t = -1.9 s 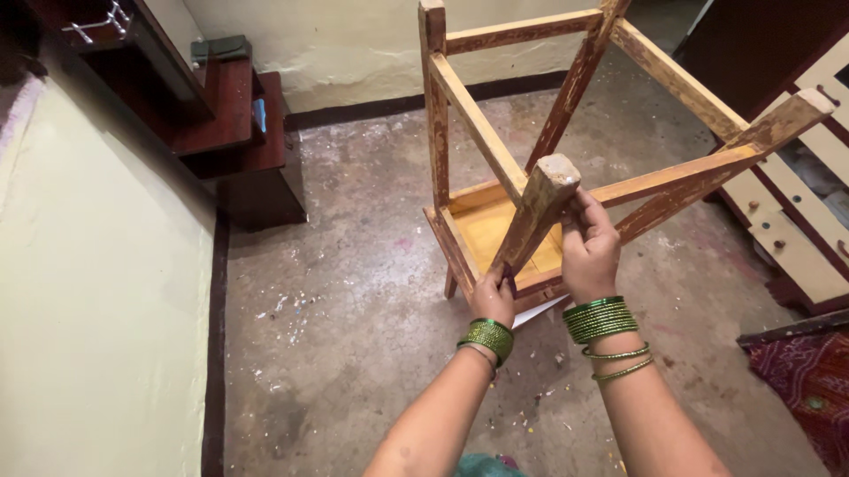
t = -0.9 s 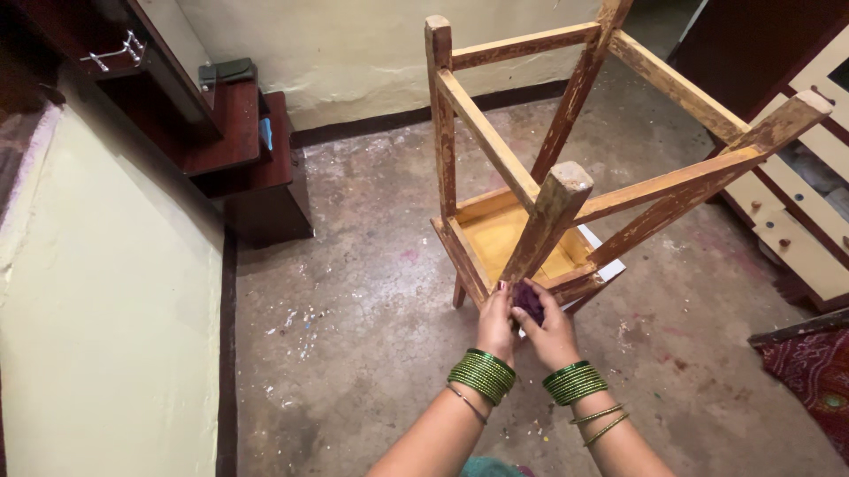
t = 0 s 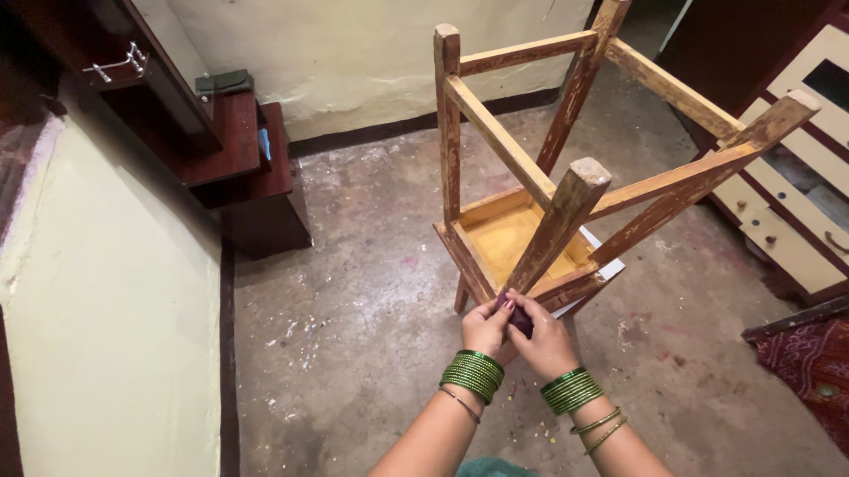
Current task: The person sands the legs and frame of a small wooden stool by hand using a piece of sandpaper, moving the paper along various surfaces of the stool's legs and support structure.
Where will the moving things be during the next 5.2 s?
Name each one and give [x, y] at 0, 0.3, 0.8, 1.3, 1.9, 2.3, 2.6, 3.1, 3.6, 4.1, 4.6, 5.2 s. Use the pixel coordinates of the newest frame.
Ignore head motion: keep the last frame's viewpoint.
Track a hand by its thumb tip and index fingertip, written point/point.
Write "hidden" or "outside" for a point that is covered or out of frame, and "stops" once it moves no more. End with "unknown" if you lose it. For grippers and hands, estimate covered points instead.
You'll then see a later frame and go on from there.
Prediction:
dark purple sanding pad: [519, 318] [527, 321] [546, 323] [555, 319] [598, 249] [585, 249] [571, 251] [547, 281] [564, 254] [561, 264] [558, 273] [556, 280]
left hand: [507, 302]/[512, 297] [516, 311]/[525, 306] [535, 309]/[540, 299] [539, 305]/[538, 291] [544, 228]/[538, 207] [556, 239]/[548, 217] [551, 233]/[551, 231] [550, 235]/[550, 231] [554, 241]/[552, 233] [551, 242]/[550, 232] [559, 253]/[552, 225] [557, 252]/[545, 218]
right hand: [511, 326]/[514, 294] [527, 315]/[524, 303] [549, 318]/[543, 296] [555, 312]/[553, 295] [588, 242]/[602, 231] [577, 251]/[603, 234] [555, 252]/[588, 234] [544, 273]/[561, 265] [547, 253]/[585, 242] [553, 262]/[546, 257] [561, 255]/[561, 244] [554, 280]/[564, 261]

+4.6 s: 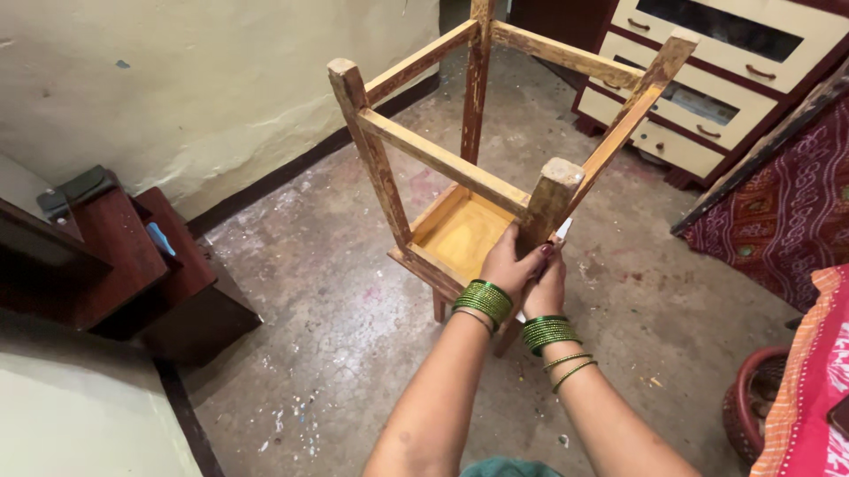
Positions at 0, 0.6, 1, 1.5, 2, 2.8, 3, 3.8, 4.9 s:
dark purple sanding pad: [544, 262] [535, 266] [546, 242] [533, 255] [550, 266] [533, 280] [546, 271] [541, 270] hidden
left hand: [547, 247]/[523, 220] [541, 245]/[516, 216] [546, 247]/[518, 231] [545, 245]/[521, 220] [538, 251]/[521, 220] [530, 264]/[525, 234] [538, 253]/[524, 227] [546, 255]/[527, 229] [550, 252]/[522, 230]
right hand: [542, 245]/[535, 234] [534, 267]/[535, 244] [543, 256]/[542, 226] [533, 260]/[521, 238] [539, 277]/[550, 247] [543, 272]/[519, 263] [543, 270]/[533, 256] [532, 267]/[523, 257] [523, 270]/[499, 264]

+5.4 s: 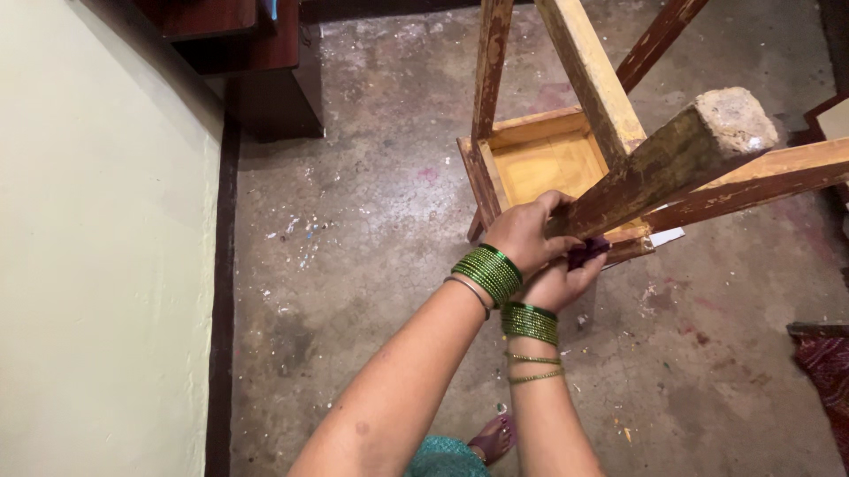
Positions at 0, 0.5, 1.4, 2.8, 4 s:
dark purple sanding pad: [586, 252] [572, 253] [555, 262] [565, 254] [568, 257]
left hand: [576, 243]/[566, 204] [582, 242]/[569, 200] [571, 248]/[562, 207] [558, 226]/[574, 201] [559, 222]/[571, 200]
right hand: [562, 243]/[588, 228] [562, 247]/[549, 222] [557, 257]/[552, 240] [572, 253]/[569, 238] [573, 256]/[572, 238]

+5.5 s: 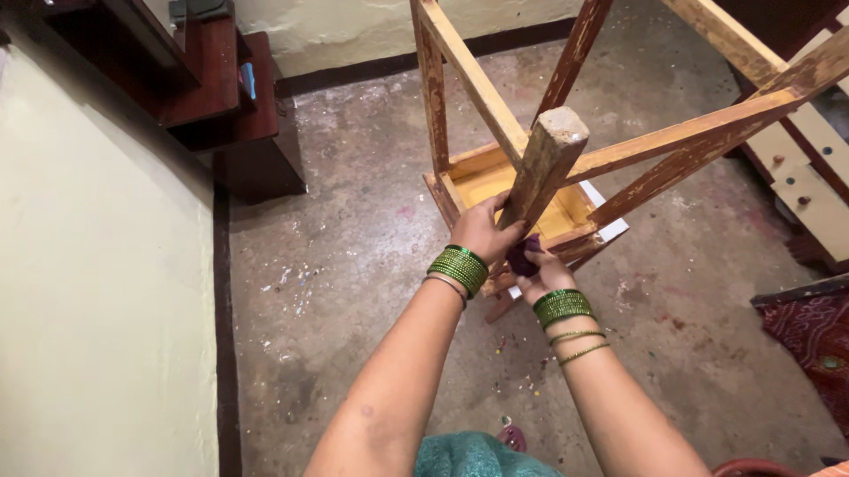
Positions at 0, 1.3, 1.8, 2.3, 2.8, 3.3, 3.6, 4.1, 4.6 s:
dark purple sanding pad: [524, 256] [565, 267] [546, 292] [532, 304] [527, 313] [496, 290] [493, 286] [506, 275] [523, 255]
left hand: [524, 224]/[513, 190] [517, 229]/[506, 195] [505, 236]/[495, 200] [497, 255]/[488, 218] [500, 265]/[490, 227] [504, 250]/[488, 230] [504, 245]/[492, 234] [508, 248]/[489, 234] [517, 244]/[490, 227]
right hand: [529, 252]/[524, 243] [578, 257]/[570, 250] [556, 285]/[546, 274] [540, 297]/[537, 288] [536, 305]/[533, 297] [501, 286]/[496, 276] [495, 277]/[491, 268] [508, 267]/[502, 258] [530, 248]/[521, 238]

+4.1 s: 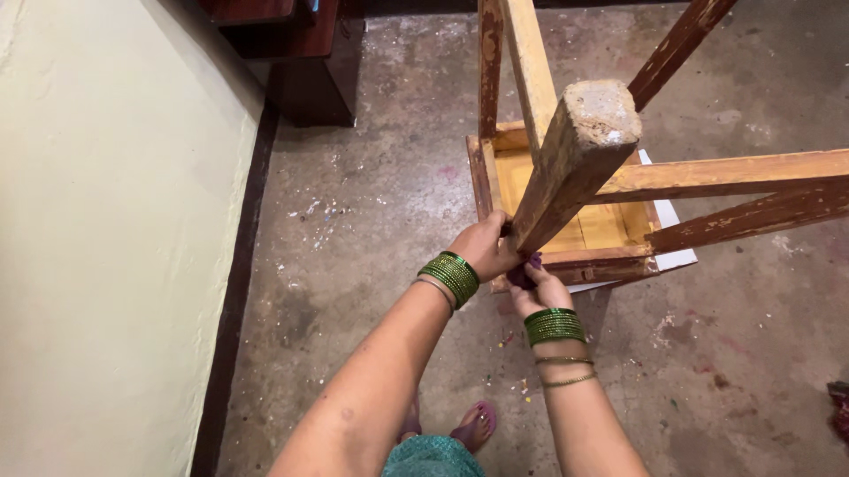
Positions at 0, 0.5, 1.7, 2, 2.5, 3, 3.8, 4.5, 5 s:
dark purple sanding pad: [524, 272] [541, 259] [521, 288] [518, 293] [521, 293] [522, 283] [547, 275] [524, 283] [537, 271]
left hand: [523, 248]/[507, 226] [532, 248]/[512, 218] [509, 258]/[508, 221] [512, 255]/[510, 217] [517, 253]/[516, 216] [517, 255]/[519, 221] [533, 262]/[516, 206] [519, 256]/[517, 218] [523, 252]/[522, 221]
right hand: [528, 264]/[525, 251] [550, 254]/[545, 239] [522, 254]/[514, 243] [525, 267]/[523, 262] [525, 266]/[525, 262] [528, 270]/[528, 258] [552, 278]/[556, 261] [528, 270]/[531, 260] [544, 267]/[542, 257]

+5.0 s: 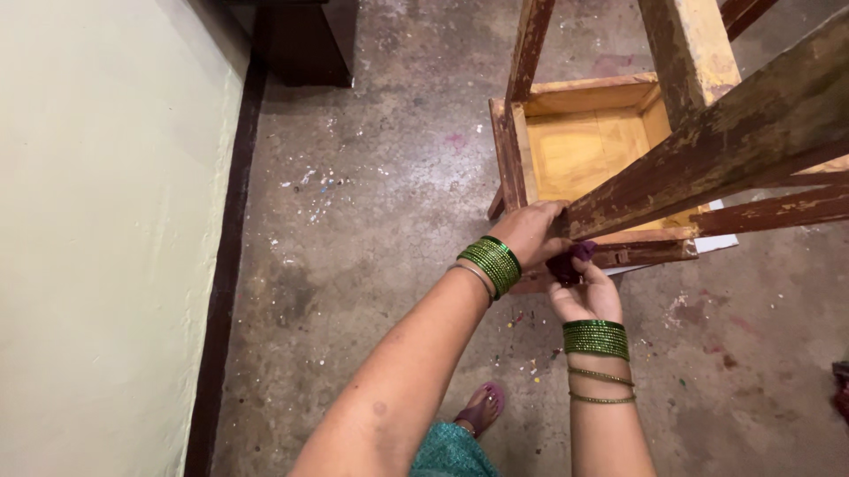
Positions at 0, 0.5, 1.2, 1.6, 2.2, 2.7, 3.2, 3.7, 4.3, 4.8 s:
dark purple sanding pad: [569, 262] [568, 264] [593, 265] [557, 290] [515, 258] [531, 241] [550, 243] [543, 238] [565, 234] [553, 226]
left hand: [567, 244]/[564, 208] [564, 244]/[565, 203] [540, 257]/[547, 216] [527, 282]/[534, 265] [523, 262]/[510, 240] [529, 238]/[523, 233] [546, 245]/[544, 235] [537, 242]/[533, 228] [557, 241]/[557, 225] [548, 228]/[549, 215]
right hand: [577, 257]/[574, 246] [574, 266]/[572, 247] [607, 264]/[603, 243] [567, 298]/[570, 266] [573, 281]/[583, 266] [571, 256]/[591, 229] [565, 261]/[578, 233] [567, 263]/[578, 241] [574, 255]/[579, 234] [581, 243]/[587, 221]

